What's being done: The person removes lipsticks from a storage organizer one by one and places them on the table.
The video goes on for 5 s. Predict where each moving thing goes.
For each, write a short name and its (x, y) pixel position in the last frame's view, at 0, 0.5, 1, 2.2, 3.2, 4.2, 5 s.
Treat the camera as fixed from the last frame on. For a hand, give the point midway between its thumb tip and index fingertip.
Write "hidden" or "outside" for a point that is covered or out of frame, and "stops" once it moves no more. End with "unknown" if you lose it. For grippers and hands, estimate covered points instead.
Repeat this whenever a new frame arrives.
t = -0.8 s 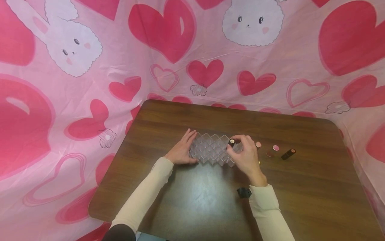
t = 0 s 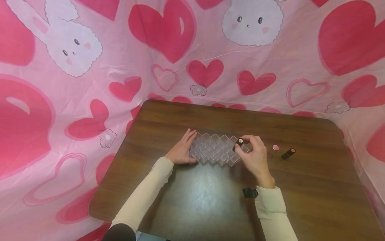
black lipstick with pale gold top: (238, 145) (244, 145) (251, 146) (269, 149) (279, 153) hidden (279, 162)
right hand: (240, 144) (247, 144) (254, 144) (275, 148) (285, 152) unknown

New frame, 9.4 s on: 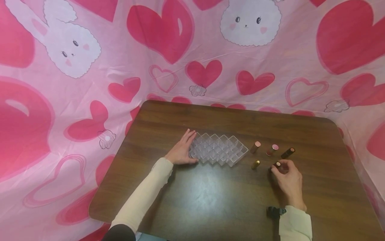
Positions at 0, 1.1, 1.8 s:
right hand: (279, 165) (279, 165) (296, 162)

